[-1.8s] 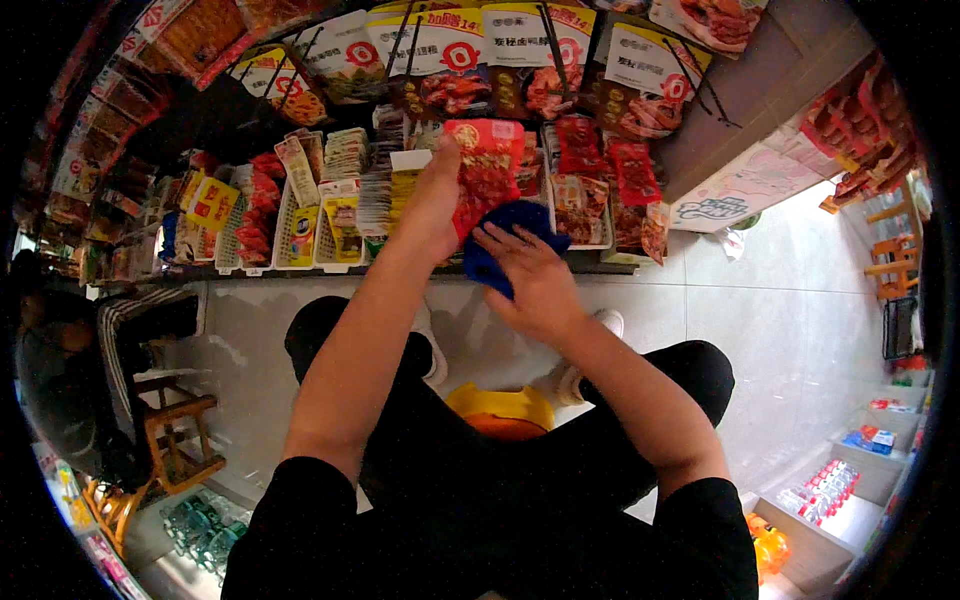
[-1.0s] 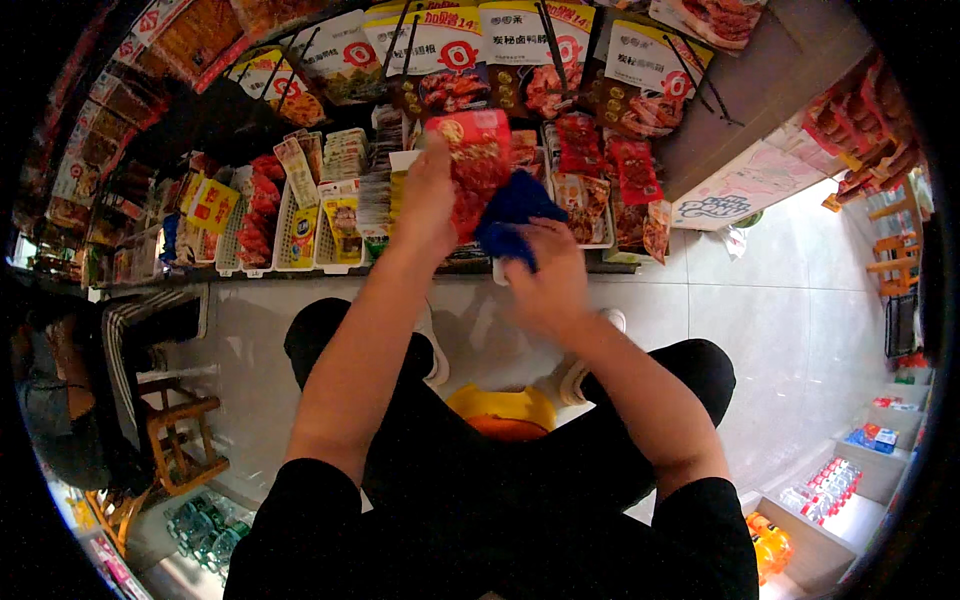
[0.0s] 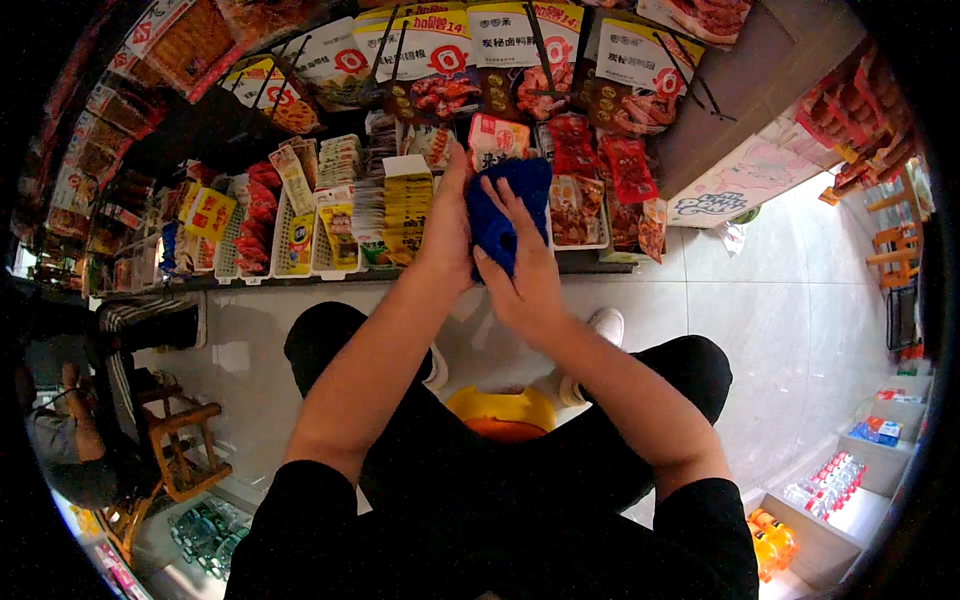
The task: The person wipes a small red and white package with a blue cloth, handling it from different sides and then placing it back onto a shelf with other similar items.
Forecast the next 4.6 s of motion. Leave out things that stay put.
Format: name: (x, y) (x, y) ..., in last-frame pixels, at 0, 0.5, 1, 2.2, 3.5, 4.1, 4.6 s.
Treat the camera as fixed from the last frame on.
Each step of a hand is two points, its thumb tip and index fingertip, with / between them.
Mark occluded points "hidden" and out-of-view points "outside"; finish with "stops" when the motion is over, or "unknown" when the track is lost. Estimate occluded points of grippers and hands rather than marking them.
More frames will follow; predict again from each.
blue cloth: (511, 202) (577, 158) (569, 161) (508, 214) (539, 171) (521, 189) (537, 217)
red and white snack packet: (497, 150) (535, 214) (529, 209) (468, 171) (503, 245) (486, 197) (459, 176)
left hand: (452, 137)/(515, 148) (542, 209)/(547, 180) (541, 212)/(549, 194) (439, 144)/(490, 153) (498, 168)/(530, 174) (484, 153)/(510, 151) (424, 132)/(463, 130)
right hand: (486, 243)/(503, 176) (558, 167)/(562, 170) (549, 183)/(556, 173) (481, 271)/(485, 207) (524, 179)/(528, 173) (499, 212)/(518, 163) (559, 185)/(555, 192)

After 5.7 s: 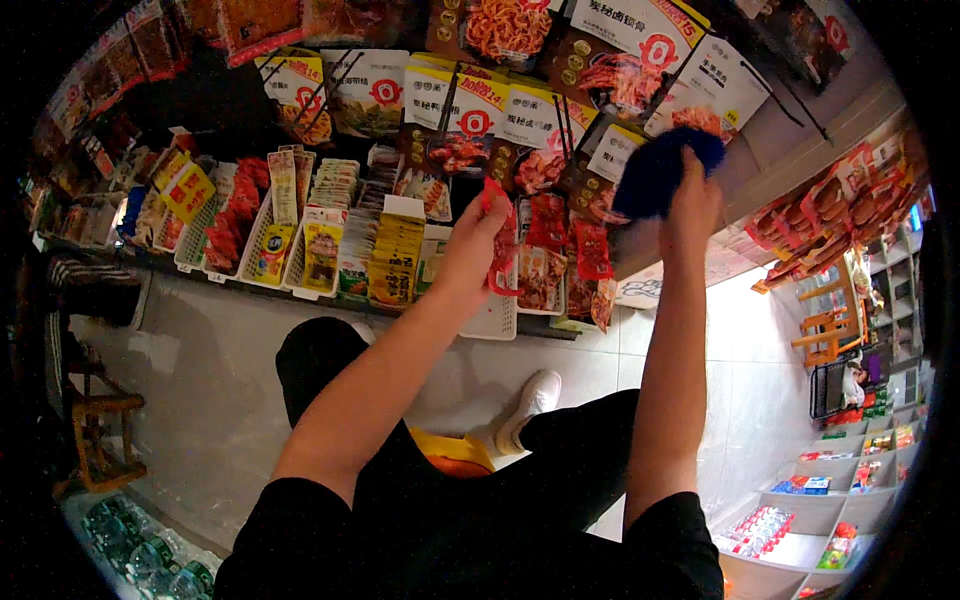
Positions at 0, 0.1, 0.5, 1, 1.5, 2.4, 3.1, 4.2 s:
blue cloth: (660, 169) (619, 128) (546, 162) (560, 166) stops
red and white snack packet: (501, 243) (499, 241) (498, 247) (506, 288) (506, 271) (512, 271) (522, 269) (515, 264)
left hand: (497, 196)/(503, 193) (496, 197)/(503, 197) (503, 198)/(507, 194) (504, 247)/(509, 236) (503, 261)/(492, 242) (493, 289)/(487, 279) (499, 274)/(487, 285) (498, 265)/(484, 264)
right hand: (675, 146)/(663, 147) (603, 129)/(609, 131) (556, 154)/(567, 135) (512, 280)/(510, 274) (519, 292)/(517, 259) (521, 285)/(517, 271) (525, 281)/(520, 274) (523, 277)/(521, 278)

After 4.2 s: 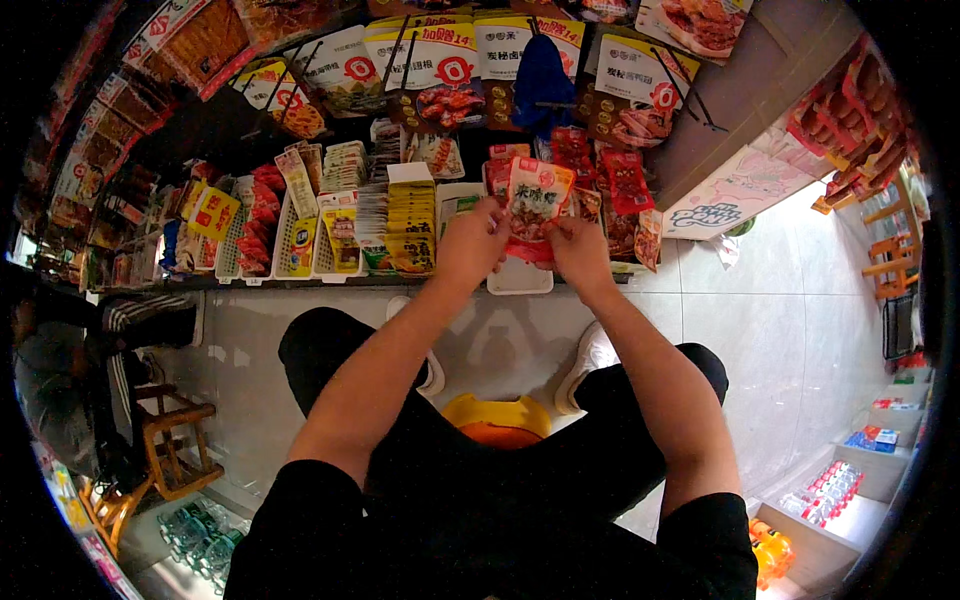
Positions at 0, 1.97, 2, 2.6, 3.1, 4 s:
left hand: (512, 213)/(499, 214) (512, 238)/(509, 229) (516, 236)/(508, 228) (521, 224)/(516, 208) (522, 269)/(518, 265) (529, 214)/(526, 207)
right hand: (550, 221)/(549, 223) (563, 193)/(573, 164) (562, 195)/(571, 168) (571, 183)/(580, 183) (560, 177)/(567, 168) (540, 189)/(536, 184)

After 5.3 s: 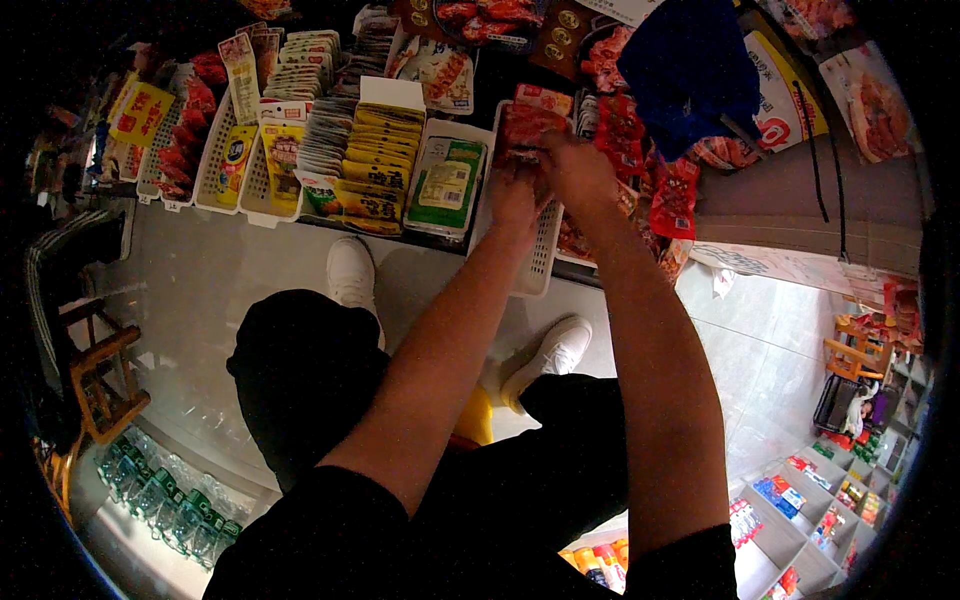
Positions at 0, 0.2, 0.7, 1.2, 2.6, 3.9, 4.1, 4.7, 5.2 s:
blue cloth: (689, 72) (689, 72) (689, 72) (689, 72) (689, 72) (692, 61) (703, 64) hidden (522, 313)
red and white snack packet: (674, 198) (674, 198) (674, 198) (674, 198) (661, 204) (573, 212) (560, 198) (542, 159) (506, 343)
left hand: (527, 163)/(529, 152) (524, 159)/(526, 147) (518, 158)/(526, 153) (519, 170)/(521, 164) (656, 197)/(641, 208) (597, 208)/(612, 164) (579, 200)/(594, 153) (557, 132)/(556, 96) (546, 293)/(574, 224)
right hand: (543, 155)/(548, 141) (548, 153)/(552, 137) (545, 151)/(555, 140) (578, 149)/(590, 143) (672, 219)/(678, 207) (734, 70)/(679, 54) (737, 65)/(708, 49) unknown

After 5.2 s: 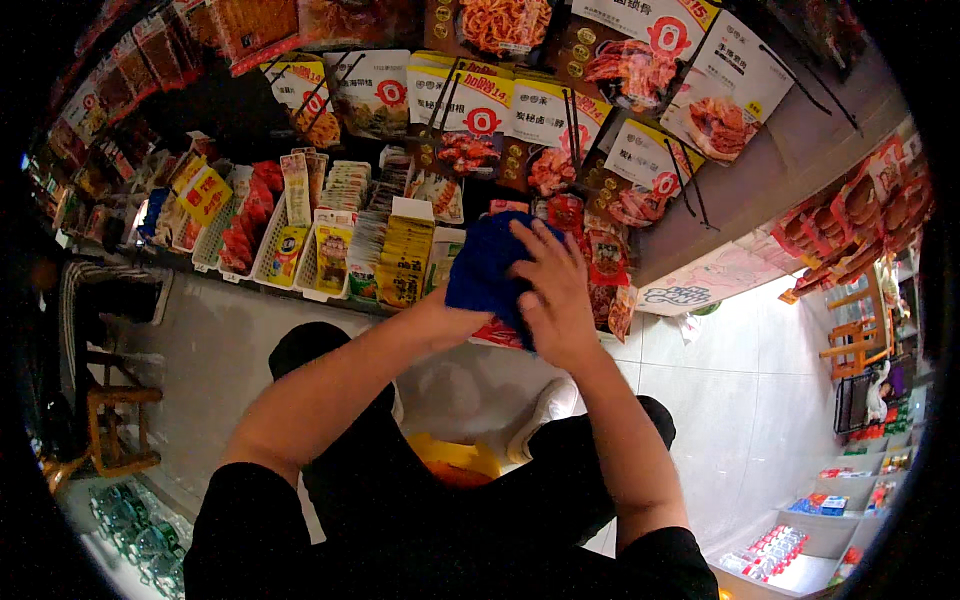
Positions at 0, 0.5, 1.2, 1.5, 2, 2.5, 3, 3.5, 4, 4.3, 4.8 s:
blue cloth: (495, 270) (515, 294) (535, 289) (556, 285) (545, 297) (555, 300) (558, 309) (562, 315) (580, 307) (562, 307) (569, 305)
red and white snack packet: (497, 330) (494, 345) (499, 343) (507, 338) (508, 345) (505, 343) (518, 364) (526, 369) (517, 341) (517, 350) (508, 332)
left hand: (514, 296)/(525, 261) (505, 317)/(527, 286) (513, 312)/(538, 282) (518, 312)/(544, 281) (518, 330)/(535, 311) (517, 324)/(540, 302) (529, 339)/(547, 321) (533, 348)/(554, 327) (538, 311)/(561, 287) (526, 327)/(546, 317) (522, 305)/(546, 279)
right hand: (510, 295)/(518, 269) (535, 285)/(545, 250) (544, 281)/(546, 247) (566, 275)/(560, 242) (557, 292)/(552, 260) (570, 301)/(561, 257) (574, 306)/(567, 272) (580, 314)/(571, 275) (596, 305)/(583, 265) (573, 305)/(565, 264) (583, 302)/(572, 264)

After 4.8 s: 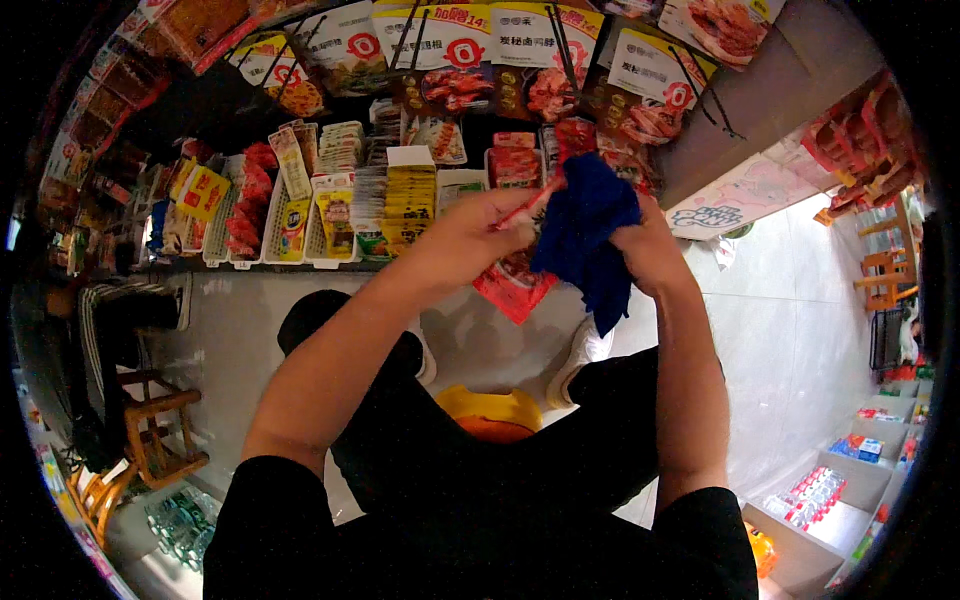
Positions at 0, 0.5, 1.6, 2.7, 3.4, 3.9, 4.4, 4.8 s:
blue cloth: (586, 232) (561, 225) (551, 239) (542, 191) (508, 180) (512, 166) (527, 181) (529, 201)
red and white snack packet: (519, 270) (531, 283) (530, 156) (516, 169) (501, 159) (491, 152) (514, 168) (504, 156)
left hand: (532, 238)/(556, 205) (528, 258)/(547, 246) (518, 178)/(527, 157) (504, 173)/(536, 172) (481, 170)/(512, 171) (487, 160)/(514, 165) (515, 167)/(538, 172) (496, 157)/(538, 162)
right hand: (603, 228)/(586, 187) (577, 215)/(577, 187) (552, 246)/(561, 180) (550, 188)/(574, 155) (513, 204)/(549, 148) (520, 190)/(555, 146) (534, 205)/(546, 193) (529, 204)/(566, 138)

